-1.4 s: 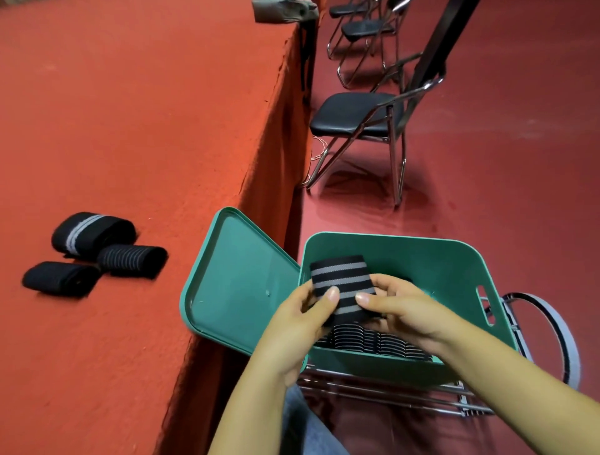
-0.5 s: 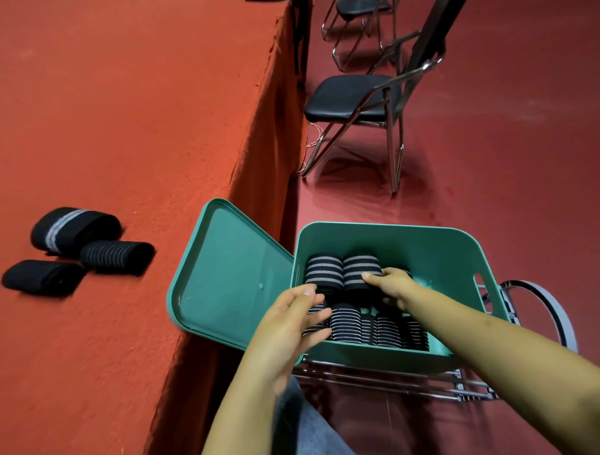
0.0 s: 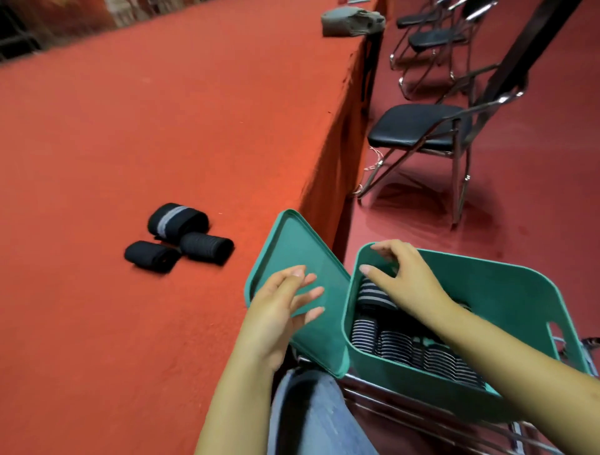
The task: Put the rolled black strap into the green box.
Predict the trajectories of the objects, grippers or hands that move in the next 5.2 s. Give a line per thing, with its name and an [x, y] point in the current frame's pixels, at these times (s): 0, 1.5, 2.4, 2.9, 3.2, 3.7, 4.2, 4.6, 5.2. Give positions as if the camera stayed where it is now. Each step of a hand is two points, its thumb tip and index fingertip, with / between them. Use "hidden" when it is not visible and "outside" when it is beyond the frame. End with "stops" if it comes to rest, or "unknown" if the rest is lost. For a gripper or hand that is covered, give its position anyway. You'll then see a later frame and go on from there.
rolled black strap with thin stripes: [206, 248] [257, 228] [443, 356] [424, 355] [415, 354] [423, 354] [437, 361] stops
rolled black strap with thin stripes: [152, 256] [185, 224] [374, 294] [377, 305] [381, 305] [389, 310] [409, 320] [425, 318] [475, 355]
left hand: [302, 271]/[309, 272] [198, 221]/[198, 227] [383, 304]/[382, 301] [385, 314]/[382, 311] [387, 314]/[385, 311] [392, 319]/[391, 316] [408, 328]/[404, 326] [427, 334]/[422, 325] [414, 315]/[412, 316]
right hand: [361, 271]/[368, 250] [257, 245]/[261, 215] [434, 368]/[445, 356] [414, 370]/[428, 363] [406, 367]/[420, 361] [413, 364]/[436, 364] [438, 361]/[449, 358] [435, 298]/[427, 302] [461, 344]/[471, 340]

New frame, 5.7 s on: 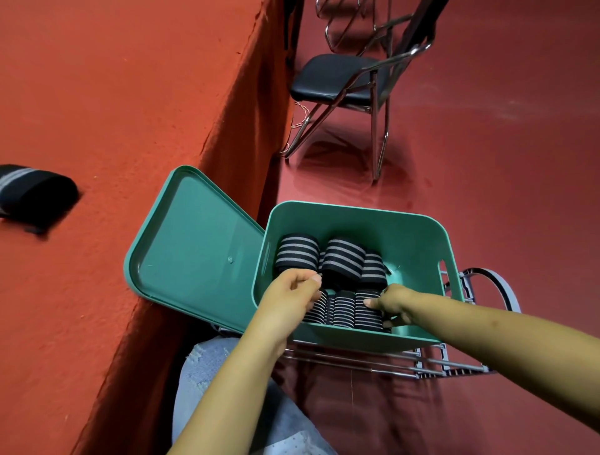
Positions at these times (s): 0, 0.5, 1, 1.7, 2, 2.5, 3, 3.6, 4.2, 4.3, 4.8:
rolled black strap with grey center band: [34, 195] [34, 195] [34, 195] [34, 195] [34, 195] [25, 194] [58, 165] [325, 214] [374, 255] [371, 255] [377, 258]
left hand: [317, 276]/[321, 277] [312, 277]/[317, 278] [302, 281]/[308, 282] [290, 276]/[296, 275] [174, 225]/[179, 224] [0, 190]/[19, 212] [62, 167]/[61, 179] [309, 229]/[295, 215] [316, 252]/[315, 242] [319, 252]/[320, 243] [204, 229]/[196, 213]
right hand: [364, 303]/[374, 305] [355, 249]/[362, 256] [327, 254]/[334, 255] [334, 248]/[356, 235] [248, 222]/[254, 202] [55, 191]/[76, 179] [89, 165]/[107, 143] [341, 234]/[325, 218] [369, 257]/[376, 261] [366, 254]/[374, 262] [339, 253]/[363, 225]

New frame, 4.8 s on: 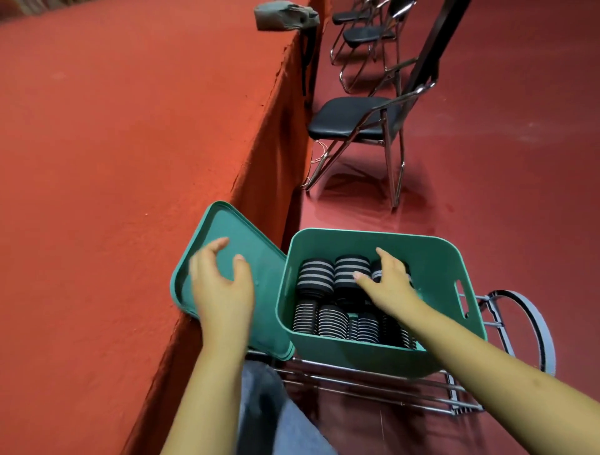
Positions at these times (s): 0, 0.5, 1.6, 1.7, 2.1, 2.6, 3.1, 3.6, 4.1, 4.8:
green plastic lid: [238, 280] [246, 282] [366, 277] [373, 278] [375, 282] [373, 293] [374, 295] [373, 288] [372, 289] [371, 294]
green plastic box: [379, 300] [379, 300] [379, 300] [379, 300] [379, 300] [379, 300] [372, 316] [370, 315] stops
left hand: [236, 252]/[229, 240] [200, 272]/[203, 259] [280, 292]/[277, 279] [286, 295]/[284, 283] [292, 299]/[289, 284] [288, 307]/[284, 284] [282, 309]/[274, 286] [291, 302]/[281, 269] [304, 236]/[307, 232] [300, 229]/[305, 231]
right hand: [354, 274]/[377, 249] [273, 276]/[286, 251] [438, 268]/[441, 269] [447, 269]/[453, 267] [452, 275]/[453, 276] [457, 282]/[451, 289] [467, 285]/[462, 278] [458, 280]/[463, 257] [447, 241]/[437, 239] [449, 243]/[441, 238]

